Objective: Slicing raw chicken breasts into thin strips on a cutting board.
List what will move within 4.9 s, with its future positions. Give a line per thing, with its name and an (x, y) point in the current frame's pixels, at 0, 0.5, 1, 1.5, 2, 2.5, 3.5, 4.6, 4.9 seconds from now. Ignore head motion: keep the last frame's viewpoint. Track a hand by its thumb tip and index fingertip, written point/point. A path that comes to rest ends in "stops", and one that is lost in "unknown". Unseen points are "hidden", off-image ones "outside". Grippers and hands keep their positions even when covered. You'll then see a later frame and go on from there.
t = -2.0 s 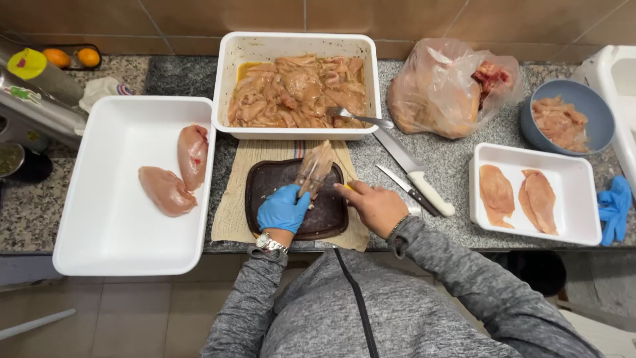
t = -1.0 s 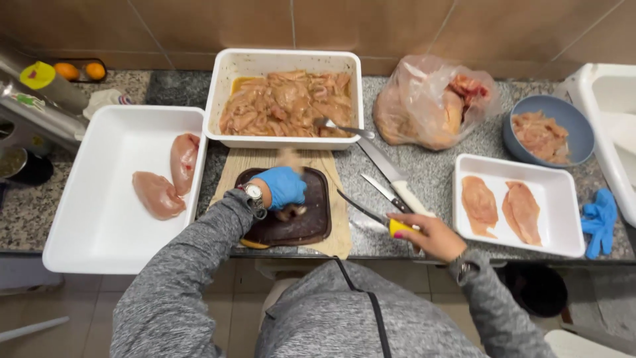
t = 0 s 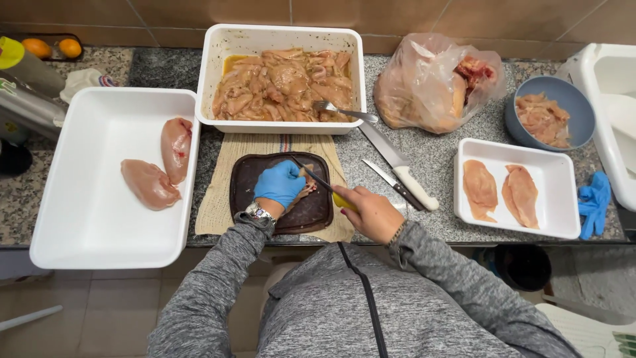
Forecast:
yellow-handled knife: (331, 192) (333, 185) (318, 198) (393, 236) (445, 251) (436, 209) outside outside outside
chicken breast bone: (302, 189) (307, 182) (302, 191) (303, 189) (304, 187) (301, 186) (578, 340) outside outside
left hand: (304, 176)/(296, 175) (310, 176)/(303, 173) (306, 165)/(302, 164) (478, 126)/(467, 118) (499, 147)/(524, 127) (285, 190)/(277, 183) (546, 314)/(544, 310) outside outside
right hand: (345, 210)/(333, 184) (345, 206)/(326, 182) (321, 207)/(316, 188) (400, 259)/(396, 230) (445, 274)/(454, 249) (435, 235)/(442, 214) outside outside outside

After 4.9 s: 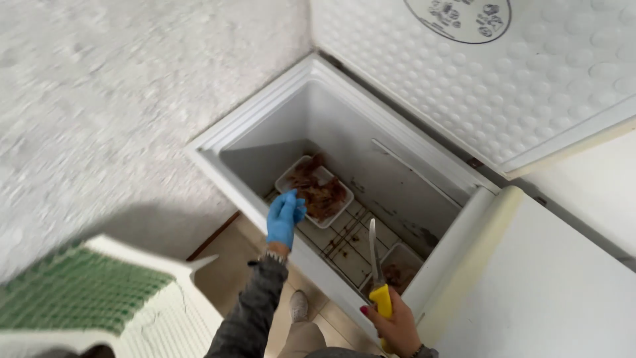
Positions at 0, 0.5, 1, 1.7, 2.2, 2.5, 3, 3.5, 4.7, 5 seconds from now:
yellow-handled knife: (379, 285) outside outside outside outside outside outside outside outside outside
left hand: (290, 197)/(295, 191) outside outside outside outside unknown
right hand: (366, 305)/(373, 298) outside outside outside outside outside outside outside outside outside

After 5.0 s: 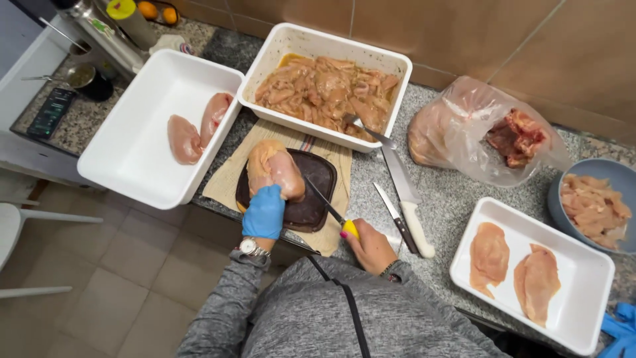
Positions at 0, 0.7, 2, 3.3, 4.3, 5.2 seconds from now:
yellow-handled knife: (341, 220) (315, 231) (331, 221) (348, 248) (302, 167) (297, 233)
whole bone-in chicken breast: (276, 171) (281, 184) (279, 185) (282, 184) (291, 174) (290, 182)
piece of chicken skin: (263, 159) (267, 165) (262, 178) hidden (253, 157) (258, 176)
left hand: (280, 194)/(277, 191) (279, 199)/(272, 192) (249, 189)/(246, 188) (283, 173)/(286, 152) (279, 179)/(278, 175) (247, 174)/(246, 164)
right hand: (346, 232)/(353, 225) (316, 247)/(325, 241) (337, 233)/(337, 246) (345, 256)/(361, 256) (301, 172)/(321, 172) (296, 244)/(313, 248)

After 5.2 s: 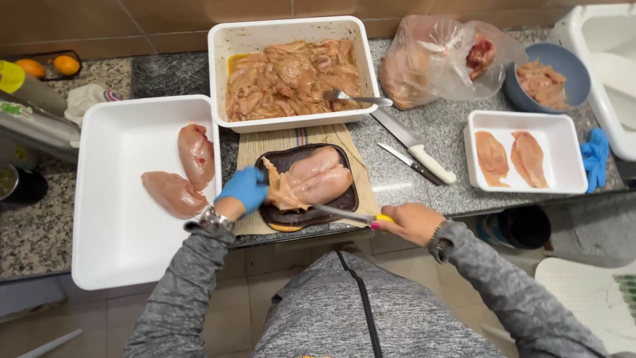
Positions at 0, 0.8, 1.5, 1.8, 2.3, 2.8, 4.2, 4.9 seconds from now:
yellow-handled knife: (366, 218) (378, 173) (340, 229) (326, 245) (325, 241) (328, 220) outside outside
whole bone-in chicken breast: (316, 178) (317, 174) (302, 188) (300, 190) (299, 192) (295, 190) hidden hidden
piece of chicken skin: (280, 189) (298, 213) (306, 231) (308, 236) (304, 236) (302, 244) (635, 222) hidden
left hand: (269, 191)/(259, 183) (304, 197)/(311, 196) (296, 227)/(298, 231) (299, 231)/(296, 239) (297, 234)/(298, 234) (302, 254)/(297, 253) outside/(619, 223) outside
right hand: (376, 226)/(386, 223) (387, 182)/(394, 186) (351, 237)/(364, 231) (333, 255)/(350, 246) (327, 248)/(343, 240) (327, 227)/(341, 219) outside outside

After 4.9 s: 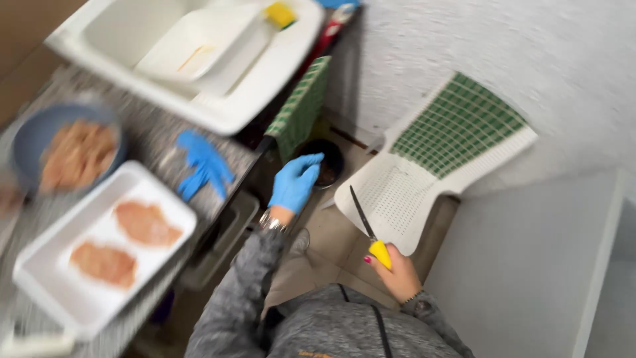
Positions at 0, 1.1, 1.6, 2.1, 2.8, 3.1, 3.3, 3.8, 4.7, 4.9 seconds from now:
yellow-handled knife: (374, 240) outside outside outside outside outside outside outside outside outside
left hand: (315, 168)/(317, 157) outside outside outside outside outside outside outside outside outside
right hand: (369, 259)/(378, 247) outside outside outside outside outside outside outside outside outside

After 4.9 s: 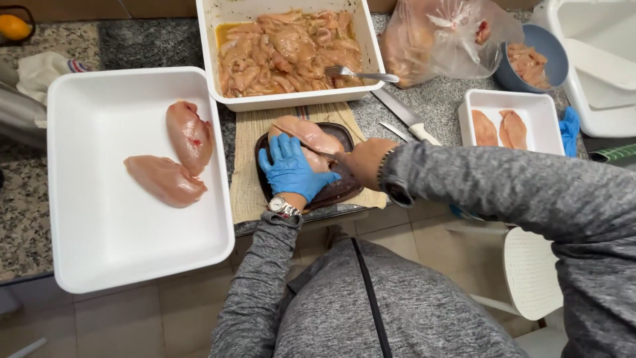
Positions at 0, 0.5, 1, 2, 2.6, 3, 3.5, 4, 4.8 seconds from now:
yellow-handled knife: (332, 157) (329, 155) (339, 169) (387, 163) (366, 157) (377, 152) (401, 172) (355, 159) (379, 174)
whole bone-in chicken breast: (304, 146) (302, 140) (304, 142) (318, 141) (316, 145) stops
left hand: (338, 177)/(291, 139) (324, 170)/(297, 136) (322, 173)/(299, 139) (336, 181)/(333, 157) (337, 184)/(331, 162) (336, 180)/(329, 166) (336, 183)/(326, 156) (329, 194)/(323, 169) (327, 189)/(305, 170)
right hand: (354, 171)/(341, 158) (354, 166)/(346, 159) (368, 187)/(345, 165) (409, 184)/(398, 163) (383, 169)/(372, 154) (393, 157)/(377, 149) (418, 181)/(403, 175) (371, 183)/(354, 158) (396, 189)/(384, 175)

